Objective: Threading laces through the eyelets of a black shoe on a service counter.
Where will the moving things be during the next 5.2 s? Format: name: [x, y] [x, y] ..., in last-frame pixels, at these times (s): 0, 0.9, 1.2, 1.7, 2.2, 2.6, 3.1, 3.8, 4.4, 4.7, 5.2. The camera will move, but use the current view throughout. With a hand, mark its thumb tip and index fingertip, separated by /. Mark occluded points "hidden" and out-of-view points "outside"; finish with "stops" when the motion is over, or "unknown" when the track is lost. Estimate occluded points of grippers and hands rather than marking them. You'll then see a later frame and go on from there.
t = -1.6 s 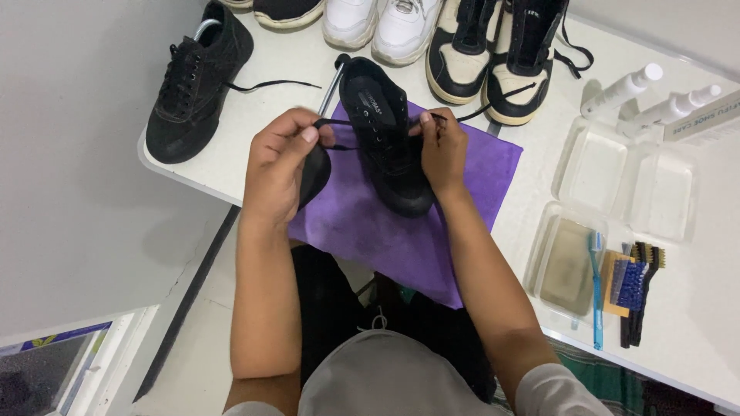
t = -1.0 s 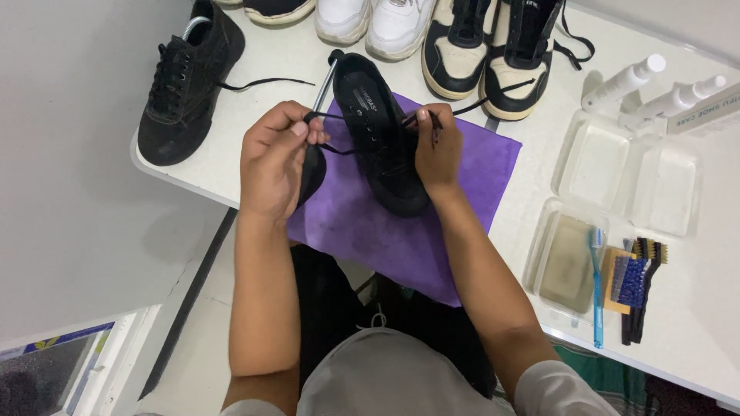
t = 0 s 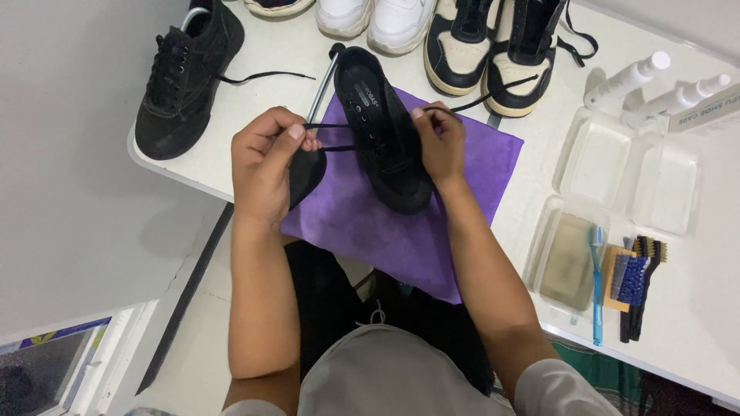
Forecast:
black shoelace: [330, 126] [420, 107] [416, 94] [415, 108] [422, 98] [419, 91] [408, 98] [407, 93] [425, 87] [434, 87] [406, 99]
left hand: [301, 125]/[309, 134] [332, 126]/[342, 131] [348, 124]/[357, 125] [362, 125]/[377, 123] [361, 123]/[376, 123] [373, 120]/[382, 119] [383, 124]/[392, 121] [386, 125]/[395, 121] [387, 127]/[398, 128] [388, 134]/[398, 135] [385, 136]/[392, 128]
right hand: [415, 106]/[416, 123] [413, 97]/[412, 104] [423, 76]/[422, 86] [392, 120]/[402, 122] [415, 95]/[411, 99] [428, 73]/[425, 70] [411, 91]/[416, 90] [412, 102]/[411, 105] [448, 66]/[452, 71] [474, 45]/[470, 57] [400, 117]/[403, 118]

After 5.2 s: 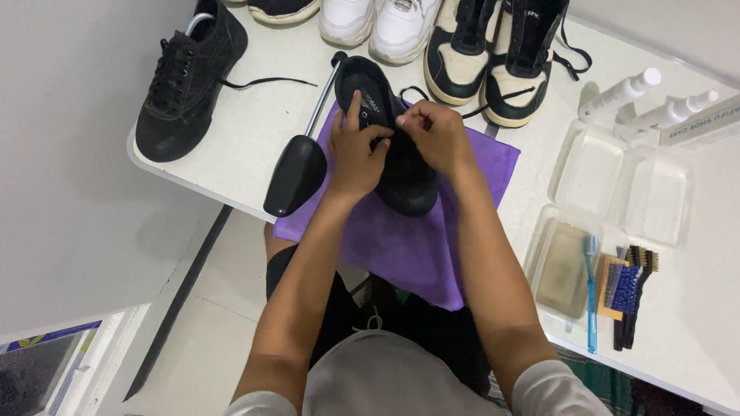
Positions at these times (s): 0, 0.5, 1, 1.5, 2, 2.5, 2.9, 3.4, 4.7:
black shoelace: [407, 106] [409, 110] [423, 114] [428, 115] [413, 121] [410, 121] [413, 133] [417, 148] [432, 106]
left hand: [386, 142]/[393, 134] [386, 142]/[394, 135] [370, 139]/[384, 120] [359, 136]/[374, 131] [366, 131]/[373, 131] [366, 131]/[373, 131] [392, 136]/[391, 124] [413, 142]/[401, 140] [345, 120]/[352, 125]
right hand: [400, 124]/[404, 124] [406, 118]/[412, 121] [424, 92]/[425, 102] [429, 84]/[426, 81] [410, 137]/[417, 142] [410, 123]/[422, 143] [428, 126]/[440, 149] [426, 155]/[427, 168] [479, 82]/[510, 105]

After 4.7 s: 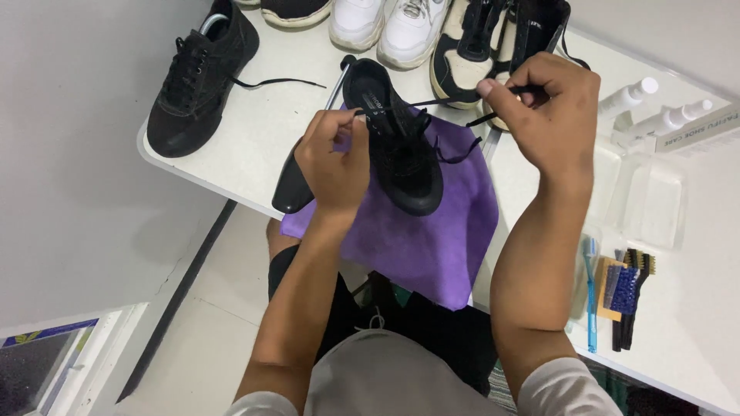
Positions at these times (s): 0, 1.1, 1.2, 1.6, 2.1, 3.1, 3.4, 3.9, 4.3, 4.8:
black shoelace: [439, 104] [446, 111] [433, 104] [383, 124] [327, 135] [318, 132] [314, 136] [291, 151] [313, 161] [297, 142]
left hand: [356, 116]/[362, 121] [325, 124]/[335, 120] [310, 120]/[317, 118] [260, 118]/[268, 108] [229, 116]/[258, 124] [247, 137]/[247, 116] [227, 144]/[234, 130] [246, 158]/[246, 156] [269, 160]/[284, 159] [208, 141]/[227, 141]
right hand: [484, 82]/[513, 105] [486, 97]/[490, 96] [466, 108]/[482, 106] [474, 128]/[477, 138] [408, 127]/[401, 145] [401, 141]/[395, 142] [404, 136]/[398, 137] [402, 132]/[398, 134] [393, 133]/[392, 136] [382, 146]/[391, 138]

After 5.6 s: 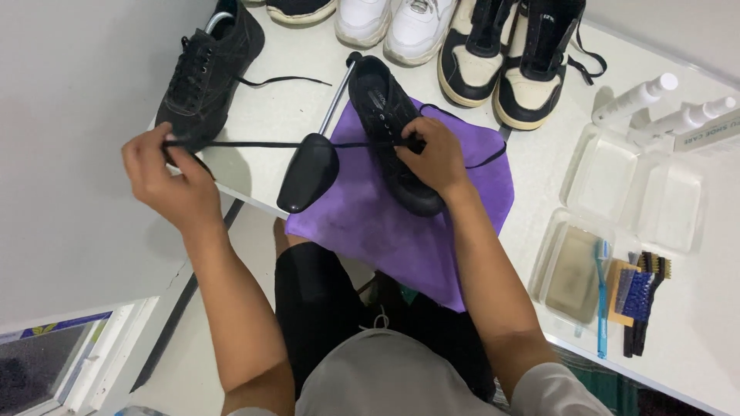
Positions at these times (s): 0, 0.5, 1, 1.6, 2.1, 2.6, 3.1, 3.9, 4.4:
black shoelace: [283, 144] [286, 171] [331, 153] [338, 152] [328, 185] [378, 162] [378, 160] [382, 147] [386, 144]
left hand: [164, 150]/[169, 126] [243, 147]/[260, 133] [307, 144]/[320, 133] [311, 142]/[324, 132] [305, 159]/[309, 137] [371, 166]/[385, 150] [374, 156]/[381, 159] [377, 145]/[380, 141] [383, 145]/[382, 139]
right hand: [399, 148]/[404, 139] [400, 144]/[401, 130] [391, 151]/[388, 147] [376, 159]/[376, 159] [377, 154]/[385, 158] [374, 161]/[383, 162] [374, 161]/[387, 154] [392, 152]/[400, 140] [393, 153]/[397, 143]

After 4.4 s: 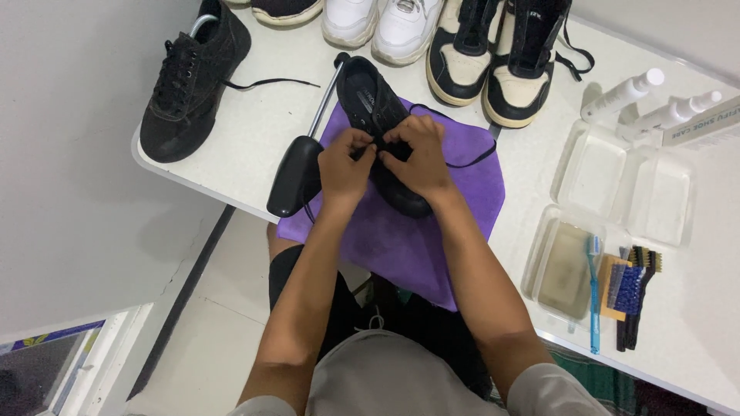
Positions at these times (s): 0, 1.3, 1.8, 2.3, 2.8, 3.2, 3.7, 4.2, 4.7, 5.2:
left hand: [371, 146]/[370, 140] [373, 145]/[371, 135] [373, 146]/[371, 140] [373, 146]/[371, 141] [373, 142]/[370, 134] [380, 145]/[374, 142] [372, 148]/[369, 141] [373, 153]/[375, 153] stops
right hand: [382, 154]/[386, 143] [388, 140]/[383, 145] [380, 148]/[384, 144] [382, 146]/[384, 144] [383, 144]/[381, 141] [392, 140]/[379, 138] [387, 142]/[377, 138] [388, 141]/[379, 137] [386, 145]/[377, 141] [381, 146]/[374, 144]

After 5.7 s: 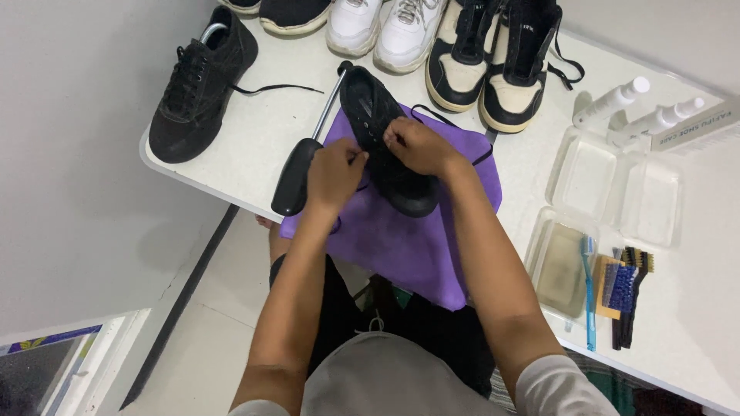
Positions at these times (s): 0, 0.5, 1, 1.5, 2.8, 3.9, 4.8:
black shoelace: [372, 153] [343, 156] [331, 125] [333, 111] [317, 114] [319, 124] [424, 111]
left hand: [364, 152]/[359, 154] [307, 171]/[302, 164] [295, 179]/[298, 114] [304, 178]/[310, 107] [284, 159]/[277, 103] [292, 163]/[280, 112] [352, 158]/[346, 136]
right hand: [386, 143]/[388, 145] [403, 118]/[405, 116] [402, 112]/[406, 113] [389, 138]/[387, 134] [390, 131]/[391, 140] [400, 128]/[401, 126] [491, 76]/[486, 57]

